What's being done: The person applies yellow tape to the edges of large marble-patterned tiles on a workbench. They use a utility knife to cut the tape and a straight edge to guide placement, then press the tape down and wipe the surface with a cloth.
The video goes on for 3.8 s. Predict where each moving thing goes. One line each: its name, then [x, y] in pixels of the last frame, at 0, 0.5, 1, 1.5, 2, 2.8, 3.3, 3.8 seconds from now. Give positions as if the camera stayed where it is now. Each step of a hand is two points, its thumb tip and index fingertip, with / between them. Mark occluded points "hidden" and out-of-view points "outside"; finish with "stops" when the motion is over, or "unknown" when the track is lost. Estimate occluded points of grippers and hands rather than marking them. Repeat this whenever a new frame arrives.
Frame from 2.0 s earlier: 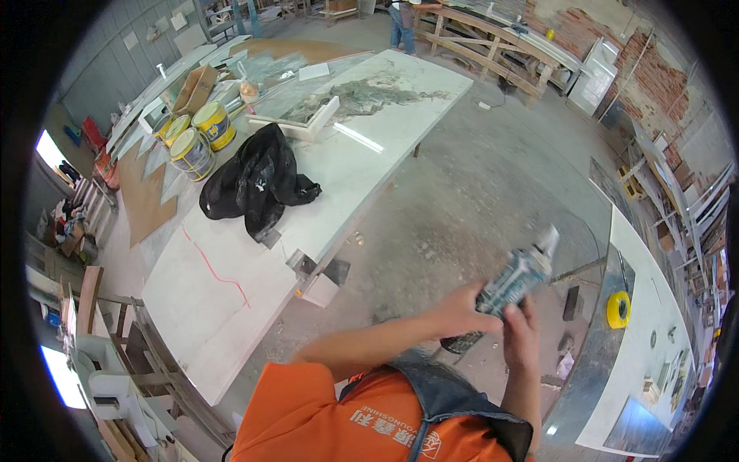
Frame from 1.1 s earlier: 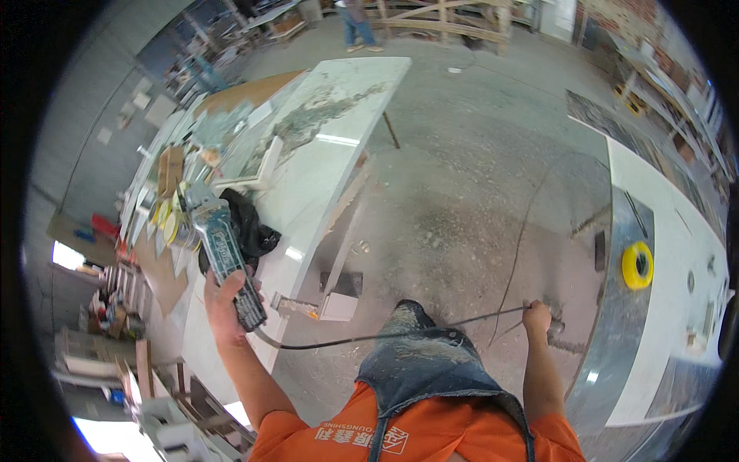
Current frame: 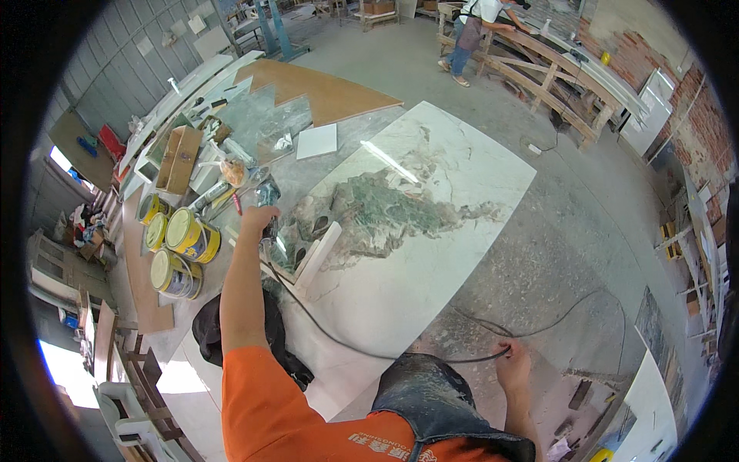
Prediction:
black power cord: [375, 356] [360, 373] [350, 361] [525, 409] [525, 409] hidden hidden hidden
yellow tape roll: [603, 456] [603, 456] [603, 456] [603, 456] [603, 456] [603, 456] [614, 442] outside
utility knife with black handle: [628, 408] [628, 408] [628, 408] [628, 408] [628, 408] [635, 403] [612, 438] outside
left hand: [279, 212]/[271, 217] [279, 215]/[266, 220] [259, 230]/[236, 221] [483, 325]/[489, 300] [588, 403]/[602, 391] [620, 399]/[620, 393] [600, 425]/[611, 417] [592, 459]/[601, 450]
right hand: [496, 350]/[501, 345] [458, 347]/[465, 341] [443, 378]/[446, 365] [490, 451]/[496, 440] outside outside outside outside

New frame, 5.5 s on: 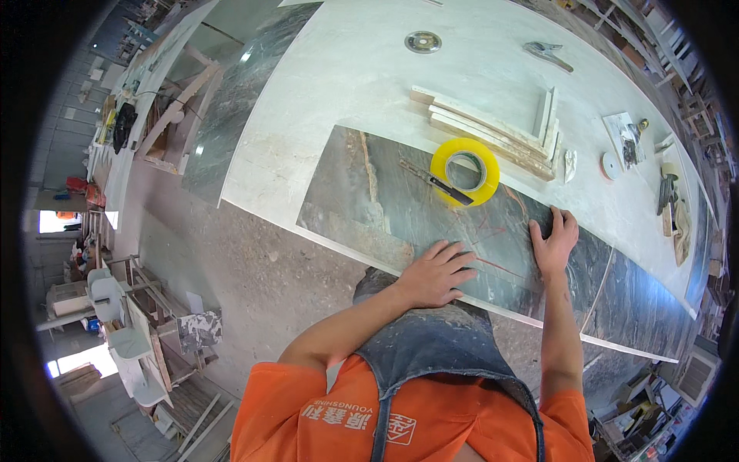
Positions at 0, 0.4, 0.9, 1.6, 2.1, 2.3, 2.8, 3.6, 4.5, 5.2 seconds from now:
large grey marble tile with red marks: [445, 214] [448, 213] [465, 223] [449, 225] stops
long narrow marble strip: [421, 263] [434, 265] [448, 271] [432, 262] [434, 265] [434, 265] [432, 266] [431, 266] [455, 284] [421, 274]
left hand: [459, 295]/[473, 273] [423, 272]/[430, 241] [292, 177]/[270, 163] [279, 201]/[280, 187] [279, 201]/[280, 186] [280, 201]/[280, 187] [279, 202]/[279, 189] [279, 203]/[280, 190] [259, 202]/[259, 189] [271, 212]/[269, 196]
right hand: [534, 224]/[553, 207] [483, 239]/[507, 212] [539, 283]/[572, 282] [572, 313]/[579, 305] [574, 314]/[581, 308] [574, 315]/[580, 309] [574, 317]/[580, 309] [574, 316]/[580, 309] [565, 321]/[571, 316] [577, 330]/[584, 323]

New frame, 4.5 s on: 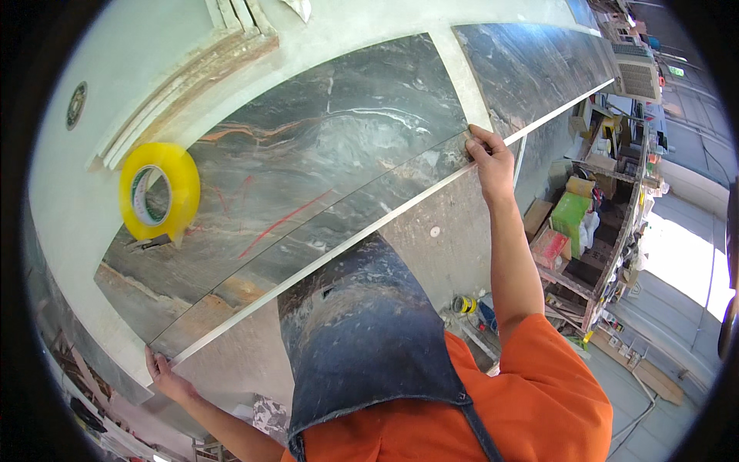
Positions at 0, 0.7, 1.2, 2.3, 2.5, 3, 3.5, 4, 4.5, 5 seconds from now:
long narrow marble strip: [318, 234] [300, 259] [280, 263] [300, 233] [306, 219] [295, 215] [290, 214] [293, 227] [286, 249] [271, 265]
left hand: [158, 355]/[148, 346] [168, 354]/[154, 346] [169, 350]/[158, 340] [165, 344]/[151, 334] [162, 342]/[149, 331] [159, 341]/[145, 331] [159, 342]/[144, 331] [160, 336]/[149, 328] [134, 315]/[125, 306] unknown
right hand: [468, 143]/[469, 130] [489, 136]/[490, 122] [497, 129]/[496, 116] [472, 136]/[473, 119] [465, 136]/[466, 120] [460, 140]/[463, 122] [458, 138]/[462, 122] [464, 137]/[465, 121] [468, 139]/[472, 123] [449, 284]/[450, 279]

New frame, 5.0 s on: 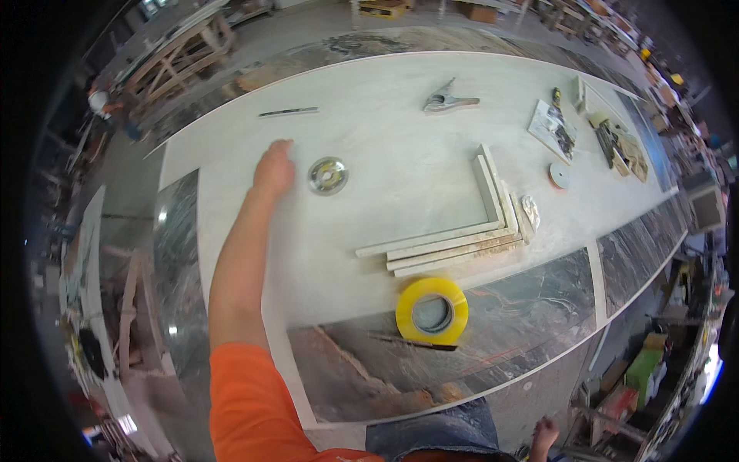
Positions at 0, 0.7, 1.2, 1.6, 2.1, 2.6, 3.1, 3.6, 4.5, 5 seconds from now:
thin dark straight edge: [289, 112] [263, 125] [260, 358] [294, 368] [303, 378] [303, 383] [308, 390] [308, 389] [285, 333] [283, 335]
left hand: [285, 163]/[288, 144] [269, 118]/[268, 117] [252, 340]/[251, 330] [292, 358]/[284, 347] [296, 381]/[297, 359] [302, 388]/[316, 374] [306, 384]/[329, 375] [304, 380]/[326, 374] [297, 381]/[296, 357] [321, 397]/[311, 370]
right hand: [544, 421]/[545, 418] outside [469, 422]/[468, 418] [452, 444]/[453, 437] [401, 459]/[407, 452] outside/[402, 456] outside/[398, 456] [393, 460]/[400, 454] [329, 426]/[336, 397] [491, 364]/[521, 328]

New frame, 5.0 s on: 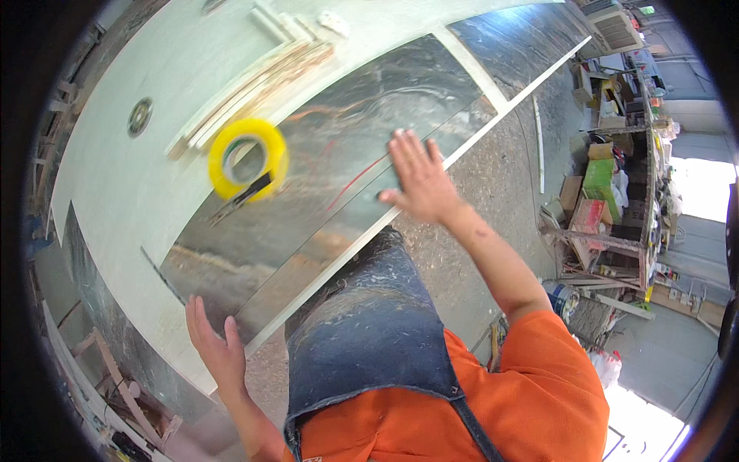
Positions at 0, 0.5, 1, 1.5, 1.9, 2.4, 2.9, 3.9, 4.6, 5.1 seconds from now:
yellow tape roll: [248, 159] [248, 159] [248, 159] [248, 159] [245, 168] [307, 205] [312, 256] [539, 80] [523, 79] [513, 84]
utility knife with black handle: [241, 199] [241, 199] [224, 202] [364, 135] [382, 81] [389, 76] stops
left hand: [227, 323]/[198, 299] [252, 284]/[218, 260] [225, 225]/[212, 212] [309, 205]/[291, 180] [244, 211]/[241, 187] [344, 262]/[302, 232] [271, 320]/[275, 311] [216, 339]/[220, 338] stops
right hand: [378, 195]/[391, 141] [477, 118]/[492, 90] [398, 184]/[382, 157] [389, 173]/[372, 159] [409, 90]/[400, 74] [362, 249]/[324, 221] [376, 274]/[338, 258] [517, 75]/[537, 69] [506, 74]/[526, 70] [496, 82]/[520, 73]

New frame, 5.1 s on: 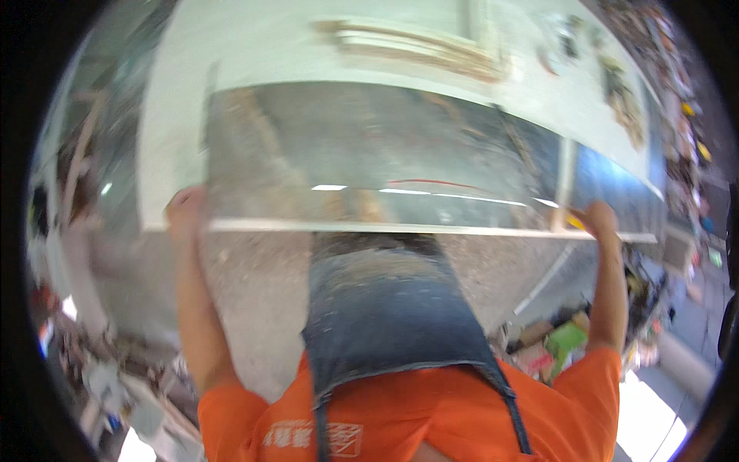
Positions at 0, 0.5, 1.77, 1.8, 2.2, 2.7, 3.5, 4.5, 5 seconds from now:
yellow tape roll: [577, 221] [590, 224] [597, 222] [598, 221] [599, 223] [586, 217] [586, 220] [591, 219] [594, 222]
left hand: [198, 193]/[198, 193] [188, 189]/[188, 190] [213, 181]/[181, 179] [229, 172]/[195, 166] [253, 133]/[222, 118] [245, 139]/[217, 125] [538, 175]/[528, 148] [548, 178]/[539, 154] [578, 215]/[581, 196]
right hand: [569, 209]/[589, 218] [562, 209]/[573, 210] [557, 203]/[571, 202] [559, 203]/[571, 202] [568, 202]/[573, 203] [564, 209]/[575, 207] [582, 219]/[577, 196] [590, 218]/[588, 203] [609, 202]/[611, 188]

